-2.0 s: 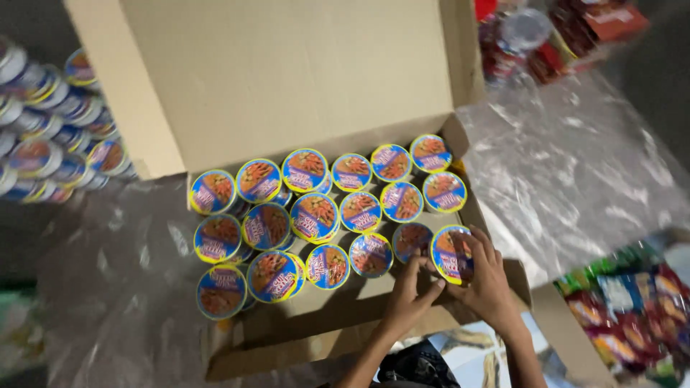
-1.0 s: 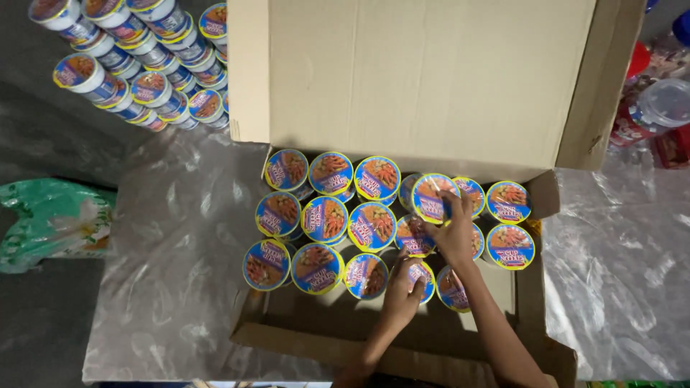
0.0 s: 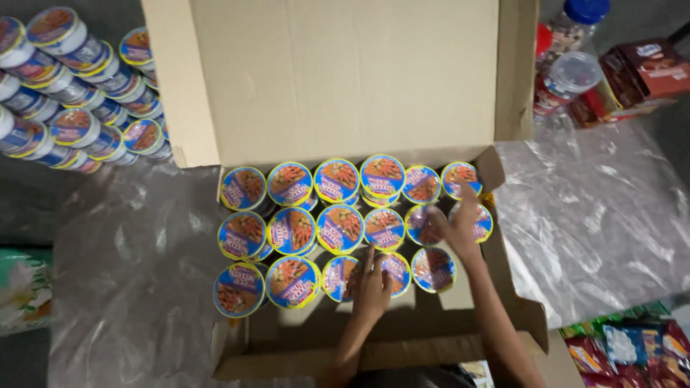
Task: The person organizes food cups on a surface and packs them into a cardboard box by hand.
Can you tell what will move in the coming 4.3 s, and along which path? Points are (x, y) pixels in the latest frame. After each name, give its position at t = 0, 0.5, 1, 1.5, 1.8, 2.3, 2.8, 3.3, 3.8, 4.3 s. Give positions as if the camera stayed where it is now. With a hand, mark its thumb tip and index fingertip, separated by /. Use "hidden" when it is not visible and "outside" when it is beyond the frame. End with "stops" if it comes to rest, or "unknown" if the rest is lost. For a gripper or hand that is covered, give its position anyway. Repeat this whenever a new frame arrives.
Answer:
blue-lidded noodle cup: (478, 222) (478, 222) (468, 220) (471, 223) (452, 225) (393, 231) (384, 226) stops
blue-lidded noodle cup: (461, 179) (461, 179) (461, 179) (461, 179) (461, 179) (461, 179) (461, 179) (461, 179) (459, 183) (458, 207)
left hand: (387, 273)/(385, 255) (386, 275)/(383, 254) (385, 273)/(382, 253) (385, 275)/(383, 255) (382, 274)/(380, 254) (381, 274)/(370, 245) (381, 273)/(372, 246) (380, 273)/(372, 244) (382, 270)/(377, 252) (382, 271)/(376, 248)
right hand: (429, 210)/(457, 182) (489, 227)/(504, 218) (466, 225)/(477, 222) (479, 223)/(489, 228) (464, 227)/(476, 221) (407, 222)/(414, 217) (396, 217)/(404, 211) (451, 202)/(452, 199) (457, 192)/(454, 192) (466, 223)/(463, 218)

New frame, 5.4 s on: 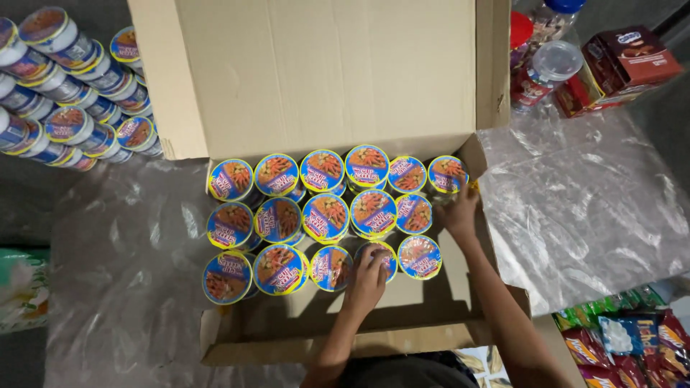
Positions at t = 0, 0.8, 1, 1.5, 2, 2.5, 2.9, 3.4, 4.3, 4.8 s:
blue-lidded noodle cup: (446, 176) (449, 221) (437, 247) (427, 266) (428, 278) (426, 282) (424, 285) (437, 276) (447, 253) (450, 247)
left hand: (383, 264)/(388, 252) (384, 267)/(387, 252) (396, 269)/(394, 251) (409, 285)/(399, 258) (410, 287)/(402, 261) (413, 296)/(399, 261) (423, 311)/(398, 258) (438, 307)/(405, 254) (450, 284)/(414, 240) (456, 278)/(423, 232)
right hand: (437, 198)/(462, 174) (471, 214)/(468, 200) (470, 238)/(445, 228) (453, 255)/(429, 249) (453, 266)/(435, 267) (452, 272)/(430, 268) (456, 272)/(421, 268) (463, 261)/(430, 261) (470, 242)/(442, 239) (468, 240)/(444, 235)

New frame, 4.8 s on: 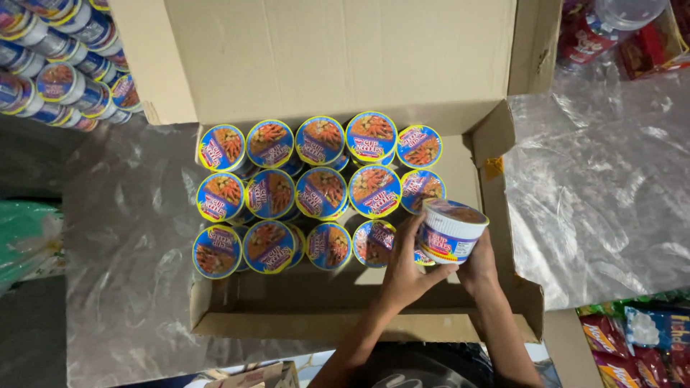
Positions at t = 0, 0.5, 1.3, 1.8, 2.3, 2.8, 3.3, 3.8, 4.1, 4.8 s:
blue-lidded noodle cup: (451, 232) (440, 199) (422, 134) stops
blue-lidded noodle cup: (406, 243) (406, 243) (406, 243) (418, 240) (414, 250) (418, 233) (419, 229) (424, 224) (423, 229) (428, 232)
left hand: (455, 266)/(422, 212) (431, 243)/(405, 202) (407, 251)/(403, 229) (401, 252)/(402, 226) (404, 228)/(412, 217) (401, 231)/(400, 214) (409, 232)/(401, 209) (416, 234)/(408, 216) stops
right hand: (480, 219)/(454, 212) (473, 199)/(452, 201) (444, 186)/(455, 164) (415, 264)/(420, 223) (447, 243)/(438, 226) (456, 215)/(443, 203) (458, 208)/(443, 198) (447, 222)/(451, 193) (452, 224)/(450, 191) (453, 223)/(451, 190)

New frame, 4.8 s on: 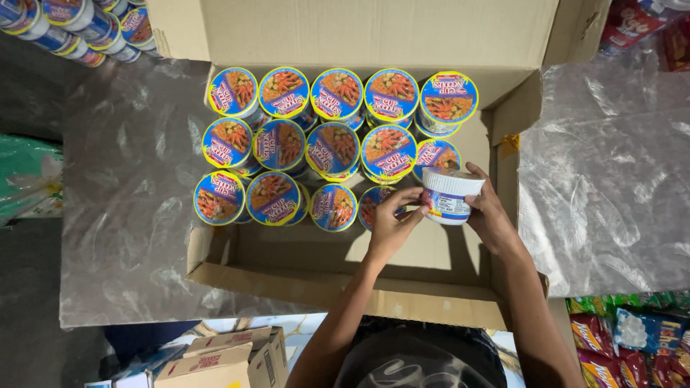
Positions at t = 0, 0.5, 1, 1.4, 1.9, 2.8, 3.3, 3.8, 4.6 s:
blue-lidded noodle cup: (451, 196) (452, 197) (449, 195) (447, 197) (446, 197) (454, 197) (449, 196) (449, 183) (440, 166)
left hand: (427, 209)/(423, 190) (426, 212)/(424, 193) (435, 222)/(429, 196) (434, 222)/(430, 197) (429, 223)/(427, 199) (432, 223)/(433, 199) (426, 222)/(428, 198) (416, 218)/(420, 194) (407, 225)/(408, 204)
right hand: (467, 199)/(468, 166) (471, 198)/(468, 167) (481, 189)/(455, 187) (480, 189)/(451, 188) (473, 193)/(449, 187) (471, 194)/(449, 184) (475, 182)/(445, 179) (444, 203)/(472, 168) (424, 193)/(438, 178)

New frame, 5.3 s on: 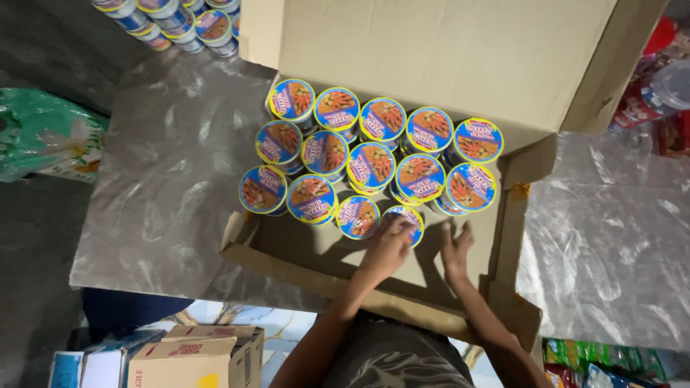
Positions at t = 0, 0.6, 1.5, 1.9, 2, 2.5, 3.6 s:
blue-lidded noodle cup: (402, 225) (402, 227) (400, 228) (384, 213) (377, 211) (371, 205) (395, 210)
left hand: (406, 247)/(414, 226) (374, 224)/(376, 213) (384, 224)/(381, 211) (359, 215)/(358, 206) (351, 218)/(349, 206) (363, 227)/(347, 207) (369, 248)/(359, 219)
right hand: (441, 228)/(467, 221) (392, 249)/(417, 210) (416, 232)/(413, 214) (377, 239)/(397, 202) (370, 239)/(389, 200) (367, 230)/(383, 196) (387, 234)/(399, 205)

